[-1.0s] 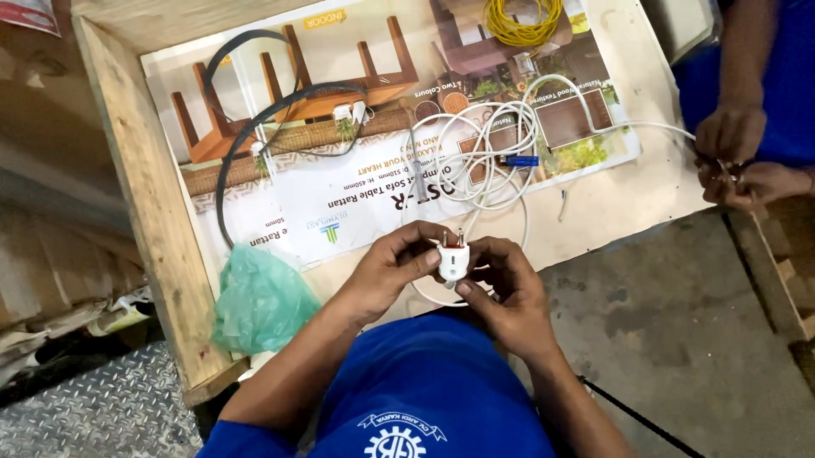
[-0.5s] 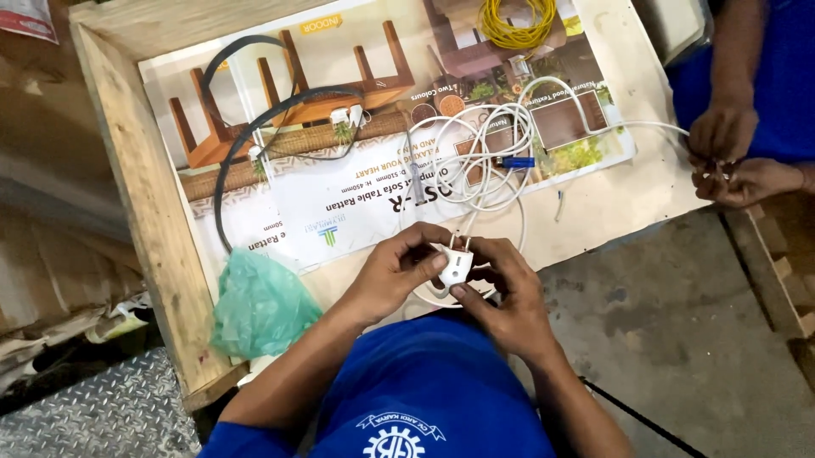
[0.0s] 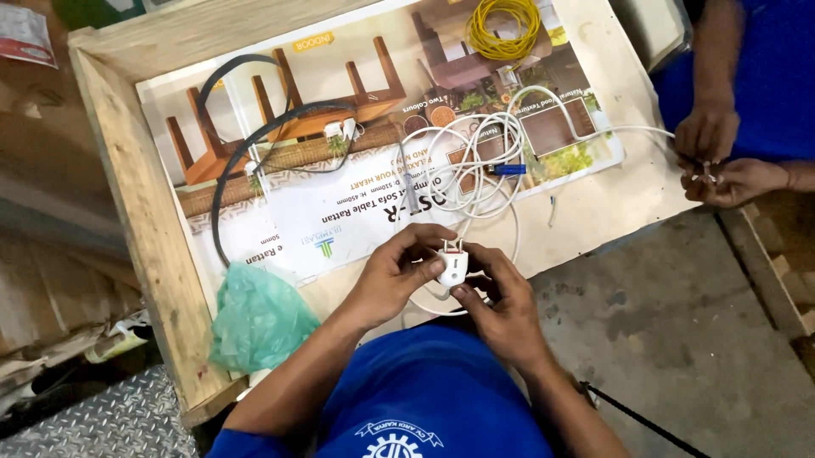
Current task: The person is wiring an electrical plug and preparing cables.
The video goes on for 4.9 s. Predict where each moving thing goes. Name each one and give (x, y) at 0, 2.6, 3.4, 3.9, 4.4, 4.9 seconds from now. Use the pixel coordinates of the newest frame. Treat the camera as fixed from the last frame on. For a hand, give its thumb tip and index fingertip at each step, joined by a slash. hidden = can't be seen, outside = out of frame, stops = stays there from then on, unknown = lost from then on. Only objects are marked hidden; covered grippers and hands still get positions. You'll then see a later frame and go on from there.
white electrical plug with cable: (452, 266) (810, 350) (747, 344) (779, 322) (559, 298) (432, 255)
left hand: (442, 263)/(447, 234) (408, 289)/(412, 268) (412, 271)/(413, 255) (410, 279)/(410, 263) (427, 307)/(440, 278) (353, 281)/(370, 289)
right hand: (453, 289)/(460, 250) (759, 339)/outside (706, 346)/(796, 383) (788, 361)/(795, 319) (554, 324)/(609, 286) (429, 281)/(446, 230)

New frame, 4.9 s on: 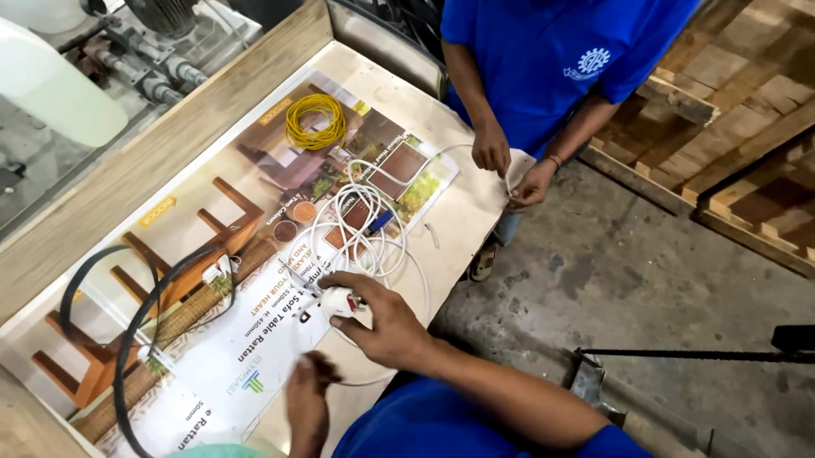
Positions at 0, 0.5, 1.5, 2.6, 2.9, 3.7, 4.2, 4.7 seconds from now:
white electrical plug with cable: (337, 304) (182, 312) (186, 282) stops
left hand: (303, 362)/(324, 361) (205, 388)/(220, 378) (242, 373)/(228, 366) (237, 368)/(225, 363) (237, 371)/(222, 369) (239, 370)/(223, 367) (238, 373)/(221, 370) (200, 354)/(207, 346)
right hand: (339, 327)/(328, 280) (388, 295)/(385, 271) (475, 224)/(501, 220) (463, 230)/(495, 226) (458, 226)/(490, 224) (460, 228)/(492, 228) (464, 226)/(494, 224) (521, 347)/(528, 340)

